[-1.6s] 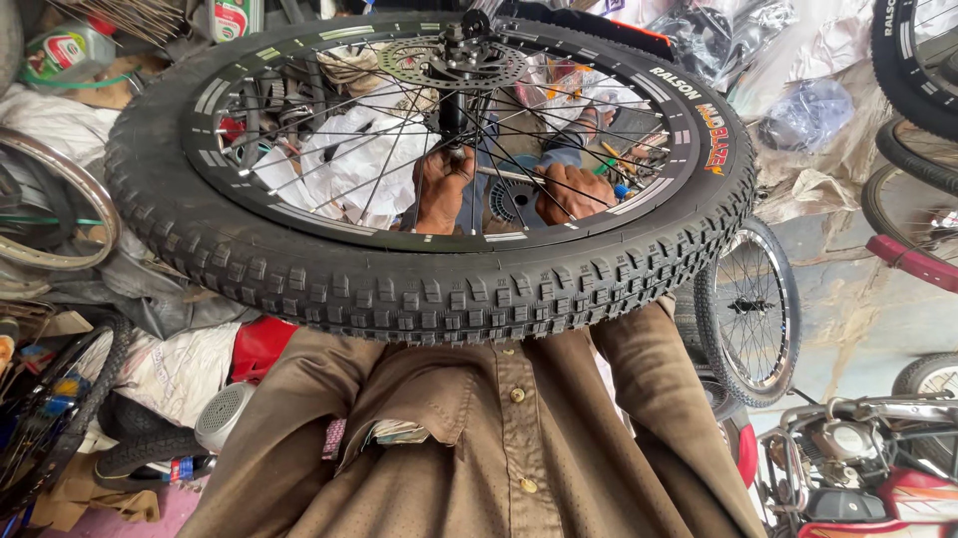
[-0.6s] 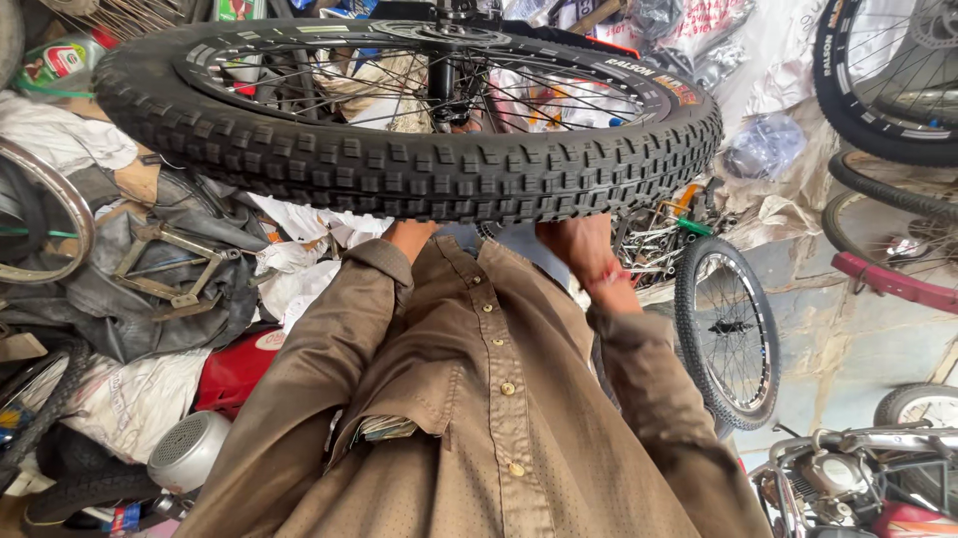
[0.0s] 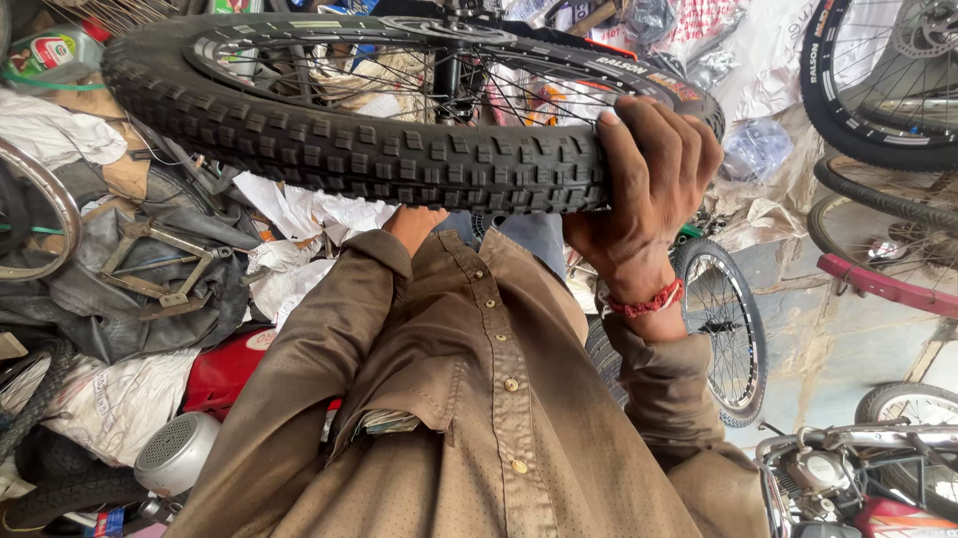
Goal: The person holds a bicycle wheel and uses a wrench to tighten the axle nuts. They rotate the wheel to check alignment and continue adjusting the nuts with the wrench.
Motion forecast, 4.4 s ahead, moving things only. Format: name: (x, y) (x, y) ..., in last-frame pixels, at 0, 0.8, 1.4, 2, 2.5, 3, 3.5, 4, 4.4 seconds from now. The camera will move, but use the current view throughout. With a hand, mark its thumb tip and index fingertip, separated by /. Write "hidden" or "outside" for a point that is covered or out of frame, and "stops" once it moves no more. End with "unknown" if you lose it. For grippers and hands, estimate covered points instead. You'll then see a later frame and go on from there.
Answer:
black knobby bicycle wheel with disc rotor: (427, 102) (422, 88) (422, 66) (433, 58) (442, 58) (429, 50) (416, 43) stops
steel wrench: hidden (162, 203) outside hidden hidden outside hidden hidden hidden
left hand: (442, 199)/(464, 178) (124, 181)/(135, 180) outside (426, 0)/(408, 10) (421, 3)/(433, 3) outside outside (510, 9)/(488, 3) (489, 30)/outside
right hand: (573, 157)/(605, 109) (591, 175)/(613, 104) (536, 163)/(568, 111) (516, 163)/(564, 115) (514, 161)/(558, 112) (507, 158)/(549, 106) (485, 159)/(517, 105) (468, 152)/(491, 103) (450, 153)/(458, 127)

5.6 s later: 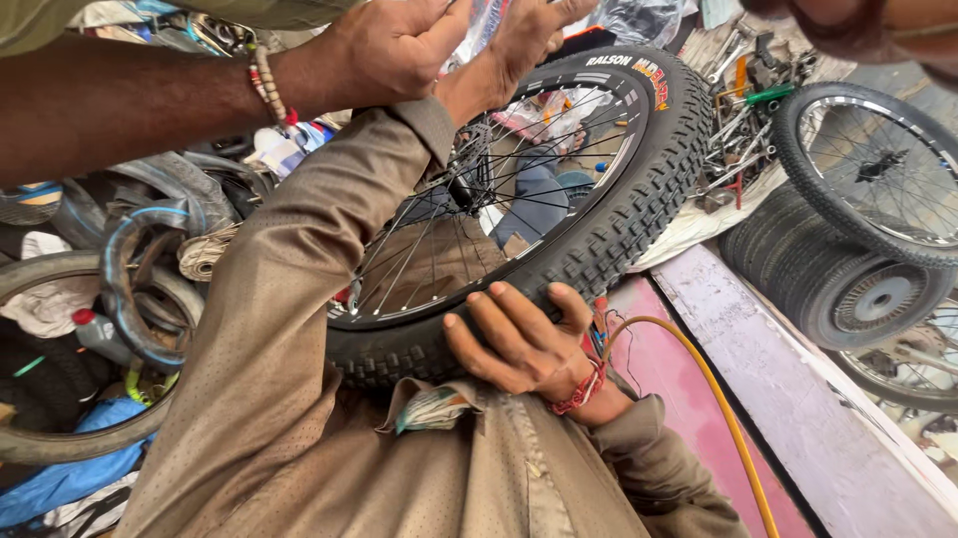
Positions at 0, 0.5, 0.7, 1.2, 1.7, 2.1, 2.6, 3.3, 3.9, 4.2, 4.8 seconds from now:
black knobby bicycle wheel with disc rotor: (486, 209) (487, 213) (492, 211) (490, 206) (491, 208) (484, 212) (482, 210) (486, 211) (468, 216) (454, 227) (469, 192)
steel wrench: hidden (507, 72) (524, 61) (473, 77) (439, 88) (378, 98) (420, 125) (419, 125) (418, 125) hidden hidden
left hand: (594, 0)/(577, 20) (534, 78)/(524, 87) (549, 84)/(549, 64) (477, 99)/(459, 94) (434, 93)/(432, 96) (380, 115)/(373, 78) (397, 130)/(404, 110) (415, 132)/(417, 117) (388, 125)/(386, 142) (390, 125)/(391, 116) (143, 82)/(150, 94)
right hand: (472, 330)/(449, 320) (480, 323)/(456, 313) (489, 314)/(463, 305) (463, 319)/(437, 309) (466, 317)/(440, 305) (470, 317)/(442, 302) (471, 314)/(447, 299) (465, 311)/(447, 298) (491, 303)/(472, 293) (508, 289)/(501, 266) (647, 117)/(689, 68)

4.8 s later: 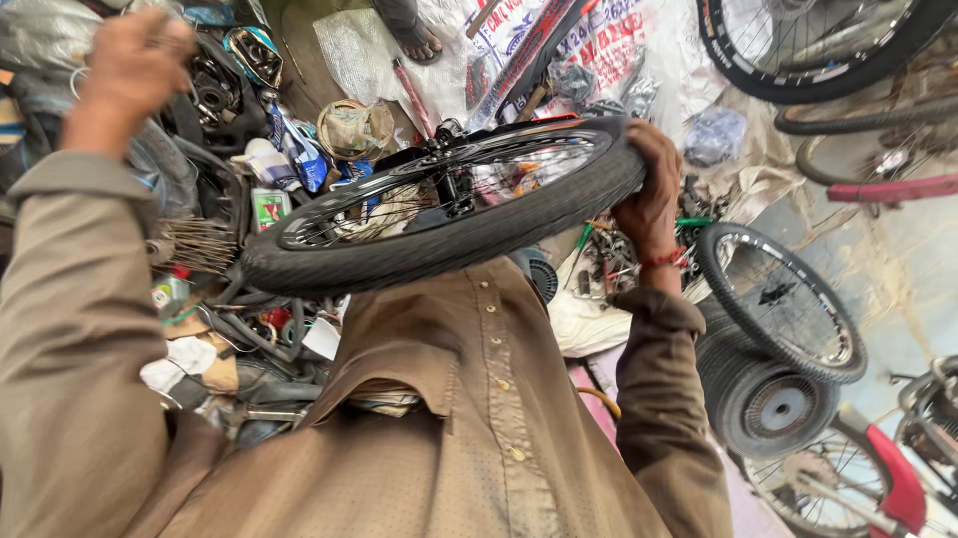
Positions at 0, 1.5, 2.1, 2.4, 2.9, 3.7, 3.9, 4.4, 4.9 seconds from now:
black knobby bicycle wheel with disc rotor: (446, 202) (445, 189) (448, 189) (450, 192) (434, 185) (443, 191) (441, 190) (447, 186) (457, 181)
steel wrench: hidden (592, 256) (594, 257) (608, 270) (616, 251) (616, 261) (620, 255) (611, 225) hidden
left hand: (185, 33)/(184, 47) (447, 250)/(419, 186) (454, 201)/(471, 176) (368, 241)/(328, 219) (234, 281)/(222, 272) (422, 257)/(370, 210) (402, 259)/(357, 216) (284, 224)/(267, 221) (271, 219)/(250, 193)
right hand: (603, 170)/(637, 135) (587, 254)/(588, 246) (582, 249)/(586, 250) (594, 252)/(594, 268) (597, 238)/(595, 255) (598, 243)/(594, 263) (602, 238)/(596, 257) (596, 224)/(604, 221) (518, 233)/(528, 227)

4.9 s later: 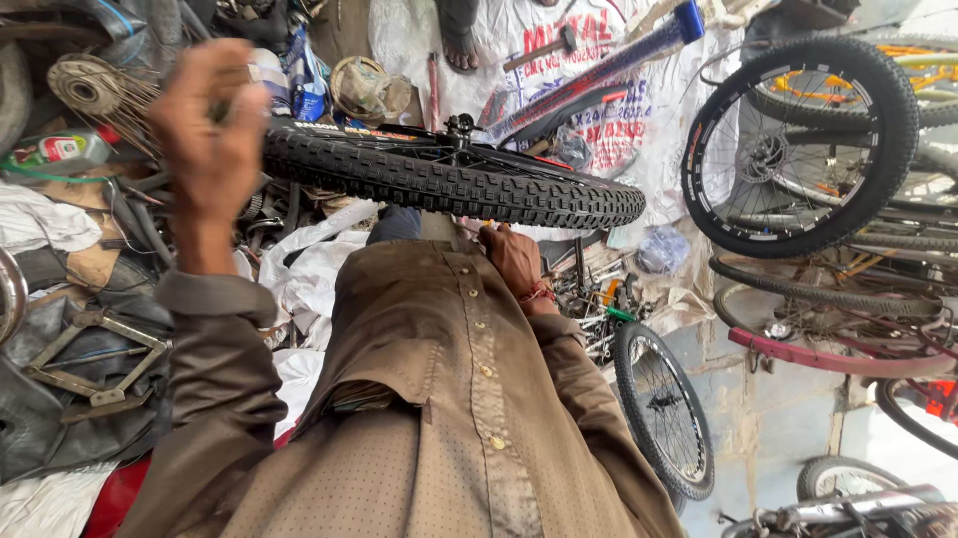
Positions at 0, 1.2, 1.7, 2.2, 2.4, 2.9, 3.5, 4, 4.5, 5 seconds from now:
black knobby bicycle wheel with disc rotor: (442, 172) (435, 146) (434, 142) (435, 153) (438, 158) (428, 161) (448, 162) (440, 162) (536, 232) (536, 232)
steel wrench: hidden hidden (466, 201) (469, 208) (475, 210) (476, 211) hidden hidden (536, 280) (543, 232)
left hand: (259, 94)/(251, 60) (417, 172)/(418, 123) (428, 160)/(434, 117) (401, 162)/(414, 121) (393, 172)/(403, 131) (389, 171)/(390, 125) (351, 171)/(336, 136) (364, 147)/(345, 107) (462, 245)/(455, 183) (555, 243)/(554, 252)
right hand: (476, 244)/(486, 243) (469, 207)/(474, 208) (478, 208)/(484, 205) (490, 209)/(500, 210) (488, 214)/(498, 209) (493, 211)/(502, 211) (474, 215)/(492, 216) (494, 256)/(510, 257) (528, 293)/(524, 297) (580, 275)/(576, 266)

